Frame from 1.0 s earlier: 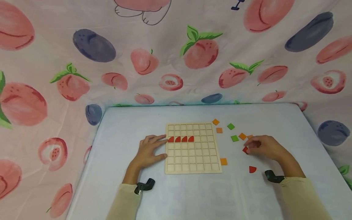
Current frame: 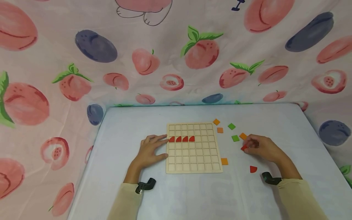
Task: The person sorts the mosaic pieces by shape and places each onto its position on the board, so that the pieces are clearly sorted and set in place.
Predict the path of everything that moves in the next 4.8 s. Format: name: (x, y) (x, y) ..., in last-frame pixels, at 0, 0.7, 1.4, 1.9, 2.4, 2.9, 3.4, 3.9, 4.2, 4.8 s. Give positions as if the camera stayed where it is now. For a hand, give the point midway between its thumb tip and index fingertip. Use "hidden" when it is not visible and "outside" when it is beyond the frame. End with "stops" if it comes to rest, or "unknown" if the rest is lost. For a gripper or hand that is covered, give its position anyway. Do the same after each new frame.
red quarter-circle tile: (244, 147) (232, 142) (216, 138) (203, 139) (199, 137) stops
right hand: (244, 148) (231, 142) (216, 137) (205, 137) (200, 135) (200, 136) (200, 137) (200, 137) (202, 137) (229, 144)

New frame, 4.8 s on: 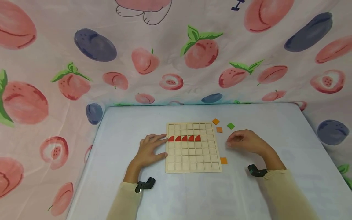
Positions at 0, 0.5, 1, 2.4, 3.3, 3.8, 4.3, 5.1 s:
red quarter-circle tile: (252, 168) (252, 168) (251, 167) (235, 141) (211, 137) (206, 137) stops
right hand: (228, 143) (245, 155) (247, 161) (231, 144) (212, 135) (207, 135) stops

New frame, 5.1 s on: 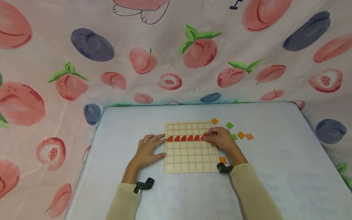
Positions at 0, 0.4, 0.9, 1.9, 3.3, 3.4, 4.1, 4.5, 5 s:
orange square tile: (223, 160) (223, 160) (223, 160) (223, 160) (222, 152) (223, 151) (224, 143) (215, 142) (199, 140)
right hand: (204, 136) (204, 137) (205, 137) (220, 146) (224, 152) (224, 151) (224, 145) (216, 142) (199, 139)

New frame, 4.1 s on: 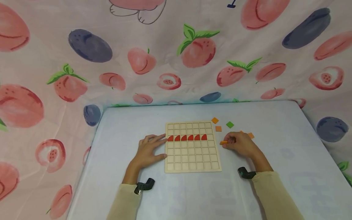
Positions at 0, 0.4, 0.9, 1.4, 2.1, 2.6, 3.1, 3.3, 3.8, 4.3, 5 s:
orange square tile: (224, 142) (215, 141) (199, 140) (185, 142) (172, 143) stops
right hand: (224, 144) (216, 142) (199, 139) (186, 141) (174, 142) (173, 142) (172, 143) (172, 144) (173, 144) stops

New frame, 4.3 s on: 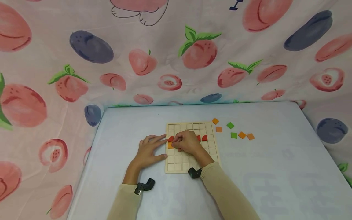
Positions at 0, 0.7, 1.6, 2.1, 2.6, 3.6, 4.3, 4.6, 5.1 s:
orange square tile: (216, 121) (216, 121) (215, 121) (215, 121) (216, 122) (202, 128) (185, 136) (182, 138) (179, 142)
right hand: (173, 144) (176, 143) (214, 119) (217, 121) (218, 121) (203, 127) (185, 135) (182, 137) (179, 140)

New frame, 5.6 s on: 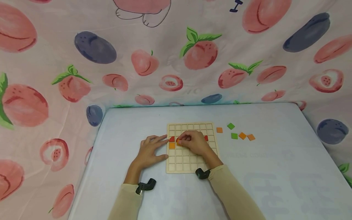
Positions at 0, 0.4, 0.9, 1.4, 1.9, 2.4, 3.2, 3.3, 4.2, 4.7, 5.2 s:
right hand: (179, 141) (179, 141) (179, 142) (179, 143) (179, 143) (179, 144) (193, 136) (197, 135) (222, 129) stops

